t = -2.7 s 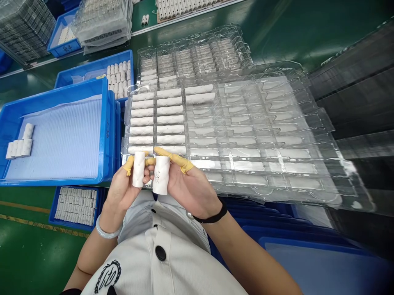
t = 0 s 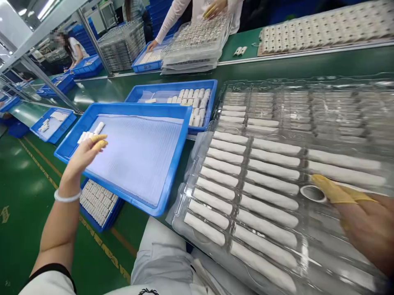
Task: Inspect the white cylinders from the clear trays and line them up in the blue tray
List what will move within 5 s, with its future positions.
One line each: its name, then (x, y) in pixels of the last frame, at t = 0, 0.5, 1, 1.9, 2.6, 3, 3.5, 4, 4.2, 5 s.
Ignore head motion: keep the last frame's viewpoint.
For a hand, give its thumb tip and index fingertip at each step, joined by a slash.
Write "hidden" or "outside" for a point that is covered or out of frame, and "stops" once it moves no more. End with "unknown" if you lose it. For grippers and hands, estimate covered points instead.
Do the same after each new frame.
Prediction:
white cylinder: hidden (327, 184) (354, 194) stops
white cylinder: hidden (328, 199) (340, 205) outside stops
white cylinder: (88, 137) (93, 134) (98, 131) (224, 247) (213, 250) (210, 231) (212, 231) (209, 234) (207, 231) (228, 255)
white cylinder: (92, 138) (97, 135) (102, 133) (256, 271) (241, 275) (262, 261) (254, 252) (256, 258) (264, 268) (243, 248)

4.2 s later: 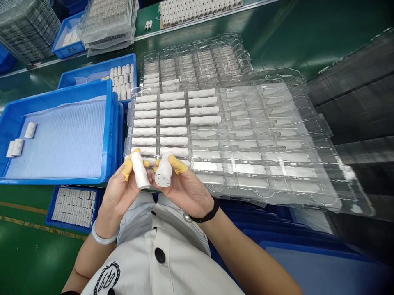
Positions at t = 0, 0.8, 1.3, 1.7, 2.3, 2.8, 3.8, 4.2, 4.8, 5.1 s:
white cylinder: (164, 170) (160, 168) (170, 175) (164, 176) (168, 177) (164, 176) (169, 177) (170, 175) (161, 173) (161, 172)
left hand: (132, 159)/(140, 150) (158, 174)/(148, 154) (133, 153)/(148, 159) (129, 155)/(146, 158) (136, 155)/(150, 162) (133, 155)/(148, 159) (134, 154)/(149, 158) (136, 156)/(151, 158) (133, 153)/(149, 160) (133, 155)/(148, 163)
right hand: (165, 153)/(157, 164) (159, 154)/(157, 162) (167, 154)/(156, 164) (170, 148)/(149, 158) (165, 156)/(155, 169) (166, 152)/(148, 162) (167, 155)/(156, 166) (167, 152)/(154, 165) (169, 148)/(152, 161) (169, 149)/(152, 160)

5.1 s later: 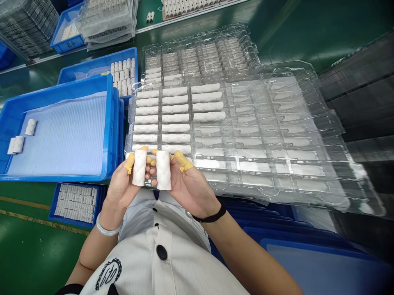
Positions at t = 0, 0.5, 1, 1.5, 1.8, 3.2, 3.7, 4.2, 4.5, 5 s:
white cylinder: (140, 167) (137, 168) (140, 169) (138, 167) (147, 167) hidden (206, 126) (210, 126) stops
white cylinder: (163, 170) (162, 171) (165, 171) (163, 171) (168, 168) hidden (208, 137) stops
white cylinder: (12, 146) (12, 146) (12, 146) (12, 146) (12, 146) (12, 146) (34, 152) (67, 162) (97, 171) (142, 174)
white cylinder: (18, 144) (18, 144) (18, 144) (18, 144) (18, 144) (18, 144) (44, 151) (81, 160) (114, 168) (160, 173)
left hand: (134, 153)/(149, 160) (132, 151)/(146, 158) (136, 152)/(151, 160) (130, 150)/(147, 152) (140, 149)/(153, 150) (35, 143)/(38, 142) unknown
right hand: (172, 146)/(153, 157) (168, 153)/(153, 153) (172, 149)/(155, 155) (172, 148)/(153, 153) (153, 166)/(157, 157) unknown

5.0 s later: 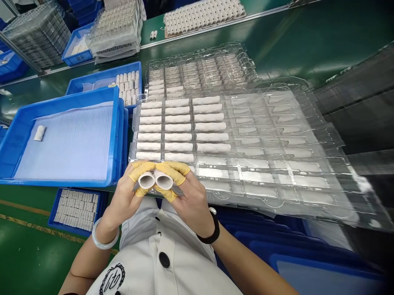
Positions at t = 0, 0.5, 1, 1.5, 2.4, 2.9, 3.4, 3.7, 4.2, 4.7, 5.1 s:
white cylinder: (147, 181) (145, 180) (145, 178) (144, 174) (146, 170) (146, 174) (143, 176) stops
white cylinder: (164, 181) (162, 179) (162, 178) (166, 177) (169, 172) (170, 176) (171, 177) (170, 177) stops
left hand: (150, 183)/(156, 167) (148, 182)/(154, 163) (148, 182)/(152, 162) (137, 162)/(145, 164) (140, 164)/(150, 163) (138, 165)/(150, 163) (140, 161)/(154, 171) (137, 162)/(152, 171) (138, 158)/(153, 163) (141, 162)/(153, 169) (134, 158)/(153, 165)
right hand: (159, 182)/(154, 166) (157, 181)/(152, 164) (156, 181)/(150, 166) (166, 161)/(160, 171) (166, 160)/(162, 166) (169, 159)/(160, 164) (176, 154)/(157, 163) (178, 156)/(155, 162) (169, 163)/(157, 163) (172, 158)/(159, 161) (176, 158)/(157, 159)

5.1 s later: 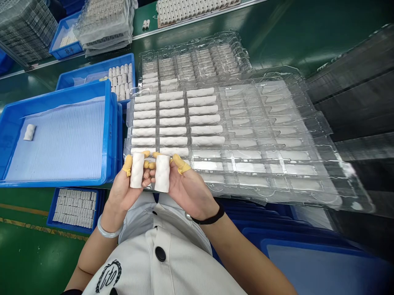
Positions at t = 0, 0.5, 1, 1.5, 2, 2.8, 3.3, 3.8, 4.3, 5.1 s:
white cylinder: (137, 170) (140, 173) (136, 171) (137, 171) (169, 168) (195, 155) (209, 149) (209, 148) (212, 151) (212, 151)
white cylinder: (163, 173) (167, 177) (163, 173) (163, 172) (182, 174) (204, 161) (203, 162) (204, 160) (214, 164) (214, 164)
white cylinder: (30, 132) (30, 132) (30, 132) (30, 132) (30, 132) (30, 132) (35, 123) (40, 113) (134, 162) (158, 180)
left hand: (129, 155)/(148, 160) (136, 159)/(147, 166) (132, 157)/(147, 160) (131, 155)/(148, 158) (159, 174)/(164, 154) (49, 142)/(54, 136) unknown
right hand: (170, 152)/(152, 154) (161, 162)/(157, 167) (169, 157)/(158, 157) (170, 158)/(162, 160) (165, 166)/(169, 167) (202, 165)/(193, 145) (210, 169)/(202, 152) (206, 160)/(196, 148) (144, 176)/(142, 163) (154, 174)/(148, 160)

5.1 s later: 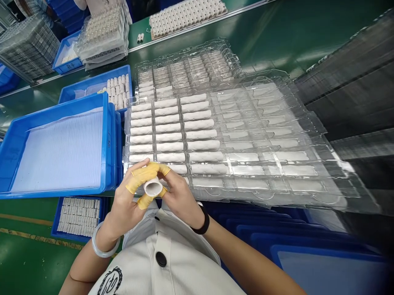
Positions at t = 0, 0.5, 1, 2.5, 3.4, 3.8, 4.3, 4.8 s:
white cylinder: (153, 187) (151, 176) stops
left hand: (154, 190)/(157, 174) (143, 161)/(151, 168) (143, 169)/(153, 171) (140, 172)/(141, 155) (146, 181)/(142, 157) (132, 169)/(141, 156) (141, 175)/(137, 157) (141, 176)/(138, 158)
right hand: (150, 181)/(144, 168) (157, 190)/(156, 174) (158, 186)/(157, 172) (160, 186)/(162, 177) (160, 182)/(161, 172) (159, 184)/(164, 171) (164, 181)/(164, 170) (160, 184)/(166, 169)

